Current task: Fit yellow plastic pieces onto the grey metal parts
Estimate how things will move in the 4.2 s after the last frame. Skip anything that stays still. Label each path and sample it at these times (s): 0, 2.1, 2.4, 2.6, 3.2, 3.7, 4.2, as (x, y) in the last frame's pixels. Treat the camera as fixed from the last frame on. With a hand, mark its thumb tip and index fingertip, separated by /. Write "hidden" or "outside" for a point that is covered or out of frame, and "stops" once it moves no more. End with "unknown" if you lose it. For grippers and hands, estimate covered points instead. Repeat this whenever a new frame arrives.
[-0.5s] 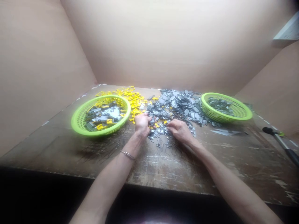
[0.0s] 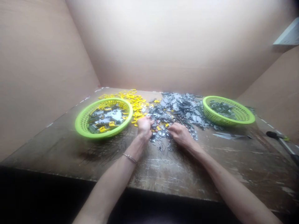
grey metal part: (152, 122) hidden (165, 128) (166, 127) (169, 130) stops
right hand: (169, 131)/(168, 132) (173, 128)/(168, 127) (172, 131)/(168, 132) (174, 131)/(169, 132) (173, 132)/(172, 133) (173, 132)/(174, 130) (171, 134)/(172, 131)

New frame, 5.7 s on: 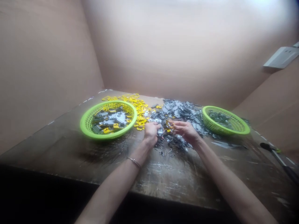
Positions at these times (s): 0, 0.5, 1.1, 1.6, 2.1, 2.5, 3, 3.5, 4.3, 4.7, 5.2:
yellow plastic piece: (170, 124) (173, 124) (170, 128) (169, 129) (171, 129) (171, 128) (170, 130) (169, 128) (166, 125) (166, 126) (169, 128)
grey metal part: (160, 130) (163, 132) (166, 130) (166, 133) (168, 134) (168, 131) (168, 132) (167, 131) (166, 129) (165, 129) (167, 131)
slim dark metal hand tool: hidden hidden hidden hidden hidden hidden hidden hidden hidden (183, 125) (176, 139)
left hand: (162, 125)/(160, 124) (166, 127)/(164, 127) (169, 129)/(168, 129) (169, 128)/(169, 129) (171, 128)/(170, 128) (171, 127)/(168, 125) (171, 127)/(171, 125) (169, 130)/(168, 129) (169, 128)/(167, 128) (168, 129)/(167, 126) (170, 131)/(169, 123)
right hand: (174, 127)/(171, 125) (179, 125)/(174, 123) (175, 134)/(173, 134) (174, 137)/(173, 137) (176, 137)/(174, 137) (177, 136)/(175, 136) (175, 137)/(174, 137) (167, 141)/(172, 121) (183, 133)/(187, 131) (187, 127)/(188, 132) (182, 141)/(180, 143)

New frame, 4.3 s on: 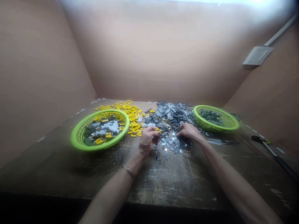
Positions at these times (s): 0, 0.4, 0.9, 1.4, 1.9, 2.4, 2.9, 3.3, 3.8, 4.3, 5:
yellow plastic piece: (157, 129) (158, 130) (161, 132) (160, 132) (160, 134) (159, 134) (152, 131) (157, 129) (163, 134) (163, 134) (159, 130)
grey metal part: (157, 133) (157, 133) (159, 135) (159, 136) (156, 134) (153, 133) (151, 132) (155, 133) (161, 137) (162, 137) (159, 133)
slim dark metal hand tool: hidden (174, 127) (168, 142) (174, 139) (173, 140) (172, 139) (170, 128) (163, 125) (169, 122) (171, 122) (170, 125)
left hand: (160, 132)/(159, 132) (160, 133)/(159, 130) (162, 135)/(160, 127) (161, 135)/(158, 125) (161, 137)/(159, 128) (161, 138)/(159, 129) (153, 127)/(150, 124) (155, 126)/(153, 124) (162, 131)/(163, 132) (162, 132)/(162, 131) (162, 134)/(161, 131)
right hand: (177, 135)/(181, 132) (178, 129)/(180, 133) (174, 144)/(172, 146) (180, 147)/(174, 144) (176, 149)/(169, 140) (174, 147)/(173, 147) (170, 137)/(169, 135) (160, 135)/(160, 131) (168, 133)/(167, 129) (169, 133)/(168, 130) (175, 138)/(169, 133)

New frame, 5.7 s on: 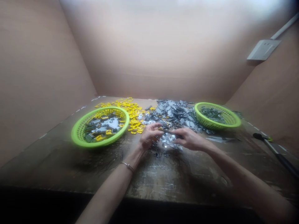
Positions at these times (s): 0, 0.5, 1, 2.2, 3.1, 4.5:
grey metal part: (162, 130) (163, 135) (115, 108) hidden hidden hidden
slim dark metal hand tool: (172, 133) (172, 136) (179, 135) hidden hidden (191, 133)
grey metal part: hidden hidden hidden hidden (170, 115) (171, 134)
left hand: (163, 133)/(163, 128) (165, 134)/(162, 135) (109, 108)/(116, 108) (177, 122)/(179, 120) (173, 115)/(172, 113) (173, 137)/(173, 131)
right hand: (175, 142)/(172, 139) (174, 144)/(172, 144) (180, 139)/(179, 141) (189, 133)/(191, 133) (183, 124)/(183, 123) unknown

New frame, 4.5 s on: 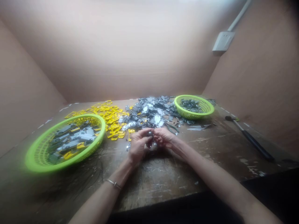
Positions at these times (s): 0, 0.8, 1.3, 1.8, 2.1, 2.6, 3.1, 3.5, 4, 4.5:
grey metal part: (151, 134) (146, 135) (148, 136) (146, 139) (147, 139) (149, 138) (150, 134) (150, 135) (151, 135) (146, 139)
left hand: (153, 137)/(153, 131) (150, 137)/(148, 131) (150, 133)/(151, 138) (149, 133)/(150, 137) (149, 133)/(150, 137) (150, 133)/(151, 137) (152, 138)/(155, 131) (153, 137)/(154, 134) (152, 136)/(153, 132) (146, 133)/(146, 136)

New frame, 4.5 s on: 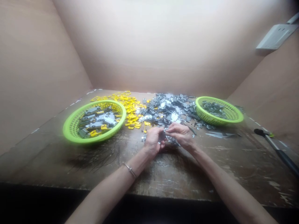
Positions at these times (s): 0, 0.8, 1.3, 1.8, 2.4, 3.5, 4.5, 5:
grey metal part: (163, 134) (163, 134) (156, 125) (168, 129) (171, 130) (164, 129) (166, 128) (168, 130)
left hand: (164, 127)/(163, 131) (164, 126)/(164, 131) (159, 120)/(158, 120) (169, 130)/(170, 131) (171, 132)/(172, 134) (168, 129)/(166, 127) (169, 132)/(170, 124) (170, 133)/(170, 129)
right hand: (168, 134)/(167, 134) (168, 133)/(165, 130) (168, 129)/(166, 125) (175, 130)/(169, 130) (173, 127)/(172, 128) (189, 120)/(189, 122) (174, 129)/(172, 129) (173, 129)/(172, 131)

